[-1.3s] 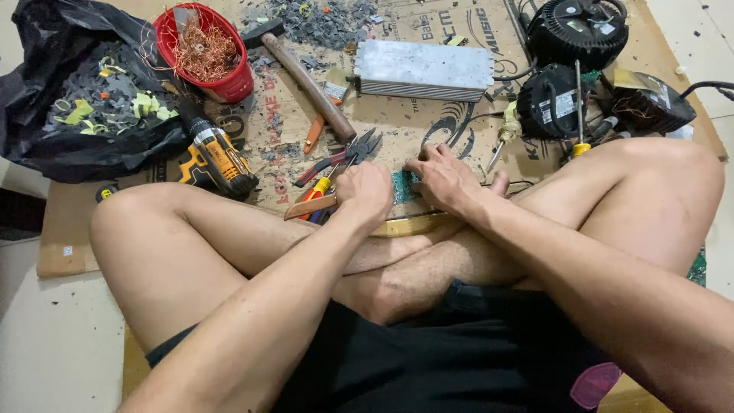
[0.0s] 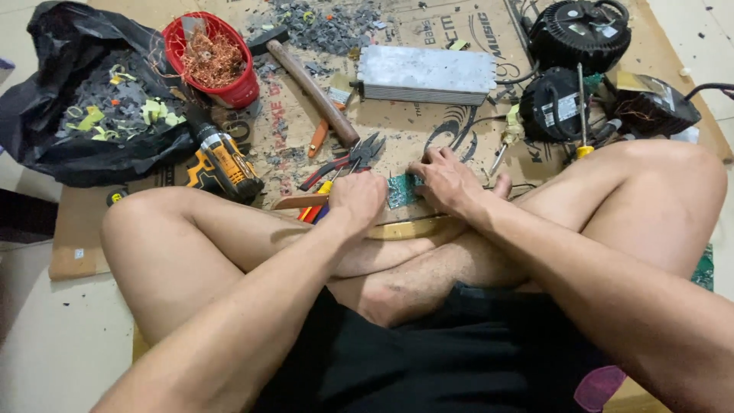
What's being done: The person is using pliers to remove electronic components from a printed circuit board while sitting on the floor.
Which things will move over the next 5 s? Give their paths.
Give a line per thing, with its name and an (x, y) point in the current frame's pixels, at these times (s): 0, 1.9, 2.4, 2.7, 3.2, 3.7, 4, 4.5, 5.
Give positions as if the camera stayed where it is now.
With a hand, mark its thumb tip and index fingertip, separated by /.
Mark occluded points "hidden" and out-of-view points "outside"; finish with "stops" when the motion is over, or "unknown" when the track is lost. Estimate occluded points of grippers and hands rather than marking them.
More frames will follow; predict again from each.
small green circuit board: (401, 189) (419, 195) (417, 195) (420, 195) (419, 190) stops
orange-handled pliers: (314, 201) (340, 224) (334, 213) (336, 214) (334, 212) (335, 213) (334, 223) (342, 235) (330, 226)
left hand: (373, 192)/(373, 199) (390, 189)/(393, 198) (391, 188)/(393, 197) (390, 190)/(394, 201) (390, 190)/(392, 196) (393, 192)/(394, 197) (401, 192)/(393, 197) (417, 227)/(390, 201) (393, 196)/(389, 213)
right hand: (417, 195)/(413, 178) (495, 177)/(427, 192) (453, 198)/(453, 193) (408, 193)/(439, 199) (410, 218)/(438, 180) (411, 202)/(439, 187) (414, 201)/(440, 188) (410, 202)/(438, 194) (414, 195)/(438, 188)

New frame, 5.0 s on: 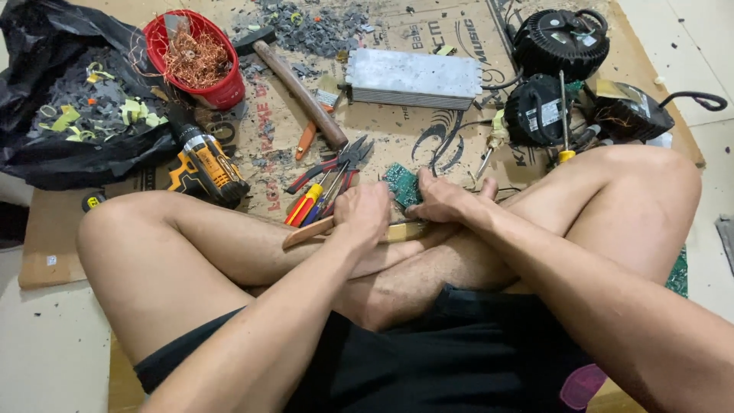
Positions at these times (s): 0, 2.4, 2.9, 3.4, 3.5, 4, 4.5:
small green circuit board: (405, 188) (403, 191) (405, 192) (402, 190) (402, 186) (397, 179) (389, 186)
orange-handled pliers: (319, 227) (317, 211) (318, 212) (312, 212) (305, 215) (312, 222) (314, 240)
left hand: (382, 197)/(378, 214) (384, 197)/(382, 196) (384, 190)/(379, 193) (378, 195)/(373, 197) (374, 192)/(368, 198) (382, 208)/(380, 210) (387, 203)/(376, 209)
right hand: (403, 196)/(427, 189) (398, 207)/(429, 199) (471, 189)/(433, 198) (400, 201)/(420, 190) (405, 209)/(421, 181) (409, 203)/(425, 169) (413, 206)/(415, 174)

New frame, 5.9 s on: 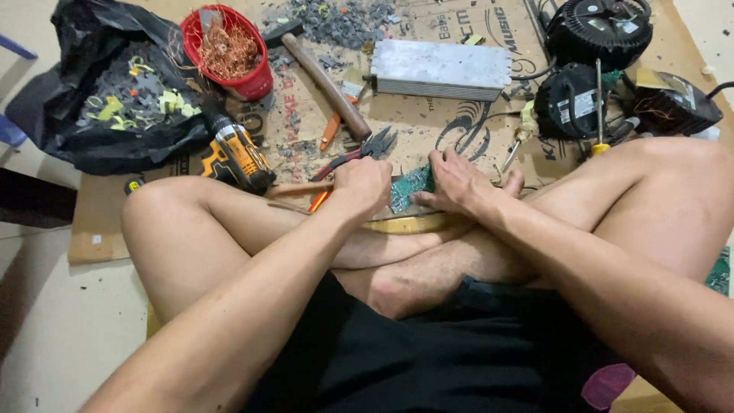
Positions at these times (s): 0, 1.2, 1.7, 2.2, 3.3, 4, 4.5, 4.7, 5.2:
small green circuit board: (408, 188) (413, 198) stops
orange-handled pliers: (312, 188) (326, 180) (328, 172) (329, 180) (338, 203) (341, 197) (338, 209) (341, 204) (333, 217)
left hand: (380, 183)/(376, 185) (387, 184)/(387, 188) (388, 182)/(387, 186) (389, 185)/(387, 192) (395, 187)/(389, 192) (394, 186)/(394, 190) (402, 175)/(390, 185) (398, 180)/(400, 189) (397, 193)/(391, 196)
right hand: (414, 194)/(436, 166) (424, 207)/(424, 174) (426, 205)/(422, 176) stops

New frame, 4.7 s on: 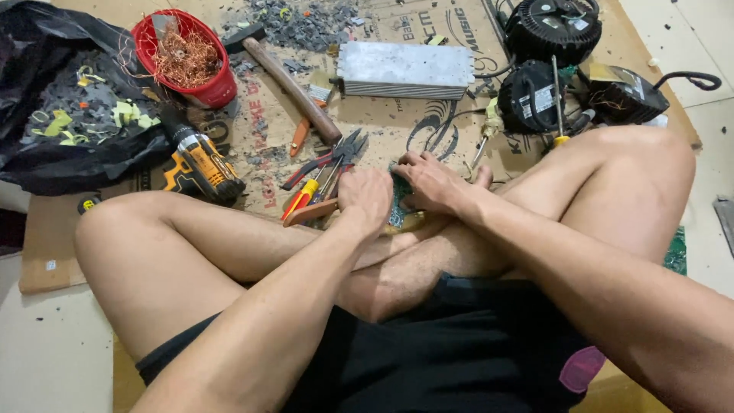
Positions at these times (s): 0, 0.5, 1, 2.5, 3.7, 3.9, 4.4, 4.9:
orange-handled pliers: (320, 210) (313, 223) (300, 187) (319, 215) (316, 222) (318, 229) (328, 229) (319, 221)
left hand: (376, 183)/(379, 192) (375, 196)/(370, 200) (363, 189)/(361, 194) (374, 191)/(372, 197) (374, 191)/(371, 194) (373, 186)/(373, 192) (383, 196)/(376, 201) (381, 196)/(375, 201)

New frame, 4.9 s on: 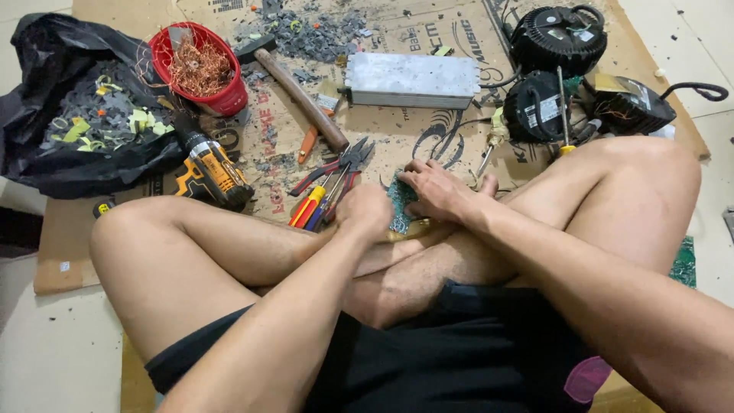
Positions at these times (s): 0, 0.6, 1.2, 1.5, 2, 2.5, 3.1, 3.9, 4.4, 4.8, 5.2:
orange-handled pliers: (320, 225) (309, 216) hidden hidden hidden hidden hidden hidden hidden (365, 225) (373, 225)
left hand: (382, 201)/(377, 205) (372, 199)/(367, 200) (372, 199)/(370, 209) (373, 196)/(373, 210) (376, 203)/(374, 206) (378, 192)/(367, 198) (365, 204)/(354, 209) (366, 208)/(355, 212) (371, 209)/(357, 210) (369, 215)/(371, 219) (379, 208)/(383, 225)
right hand: (407, 211)/(401, 182) (410, 213)/(402, 179) (399, 209)/(396, 173) (400, 200)/(397, 177) (401, 200)/(398, 182) (401, 199)/(399, 179) (396, 194)/(393, 184) (397, 197)/(392, 183) (397, 207)/(395, 197) (396, 224)/(394, 189) (400, 215)/(403, 184)

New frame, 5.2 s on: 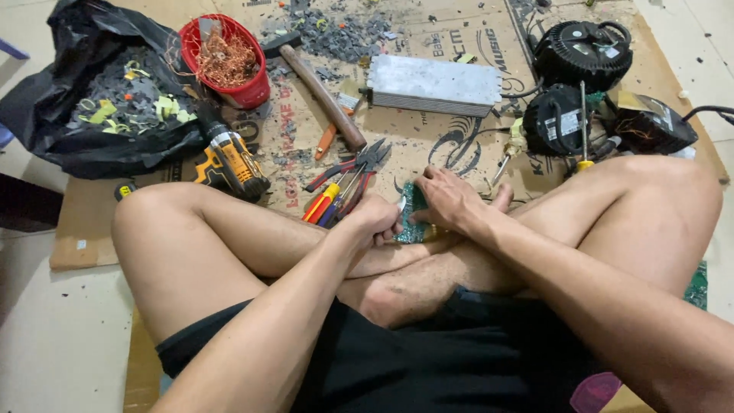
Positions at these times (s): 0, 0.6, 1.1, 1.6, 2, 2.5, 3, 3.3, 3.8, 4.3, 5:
small green circuit board: (411, 213) (412, 213) (411, 212) (409, 212) (415, 212) (410, 210) (415, 212) (414, 211) (416, 211) (410, 197) (397, 189)
orange-handled pliers: (388, 225) (392, 223) (376, 223) (360, 222) (348, 222) (328, 232) (382, 257) (381, 252) (381, 242) (380, 232) (343, 248)
left hand: (394, 208)/(398, 226) (399, 212)/(399, 229) (398, 218)/(396, 226) (389, 207)/(390, 212) (392, 208)/(392, 211) (387, 203)/(388, 207) (402, 210)/(400, 213) (395, 207)/(395, 213) (402, 207)/(398, 212) (394, 202)/(394, 228) (407, 201)/(403, 212)
right hand: (415, 217)/(420, 186) (415, 215)/(421, 188) (415, 215)/(423, 190) (414, 216)/(420, 190) (417, 209)/(420, 189) (412, 216)/(417, 185) (423, 203)/(418, 184) (416, 212)/(419, 188) (418, 214)/(420, 187) (422, 196)/(439, 185) (424, 213)/(426, 190)

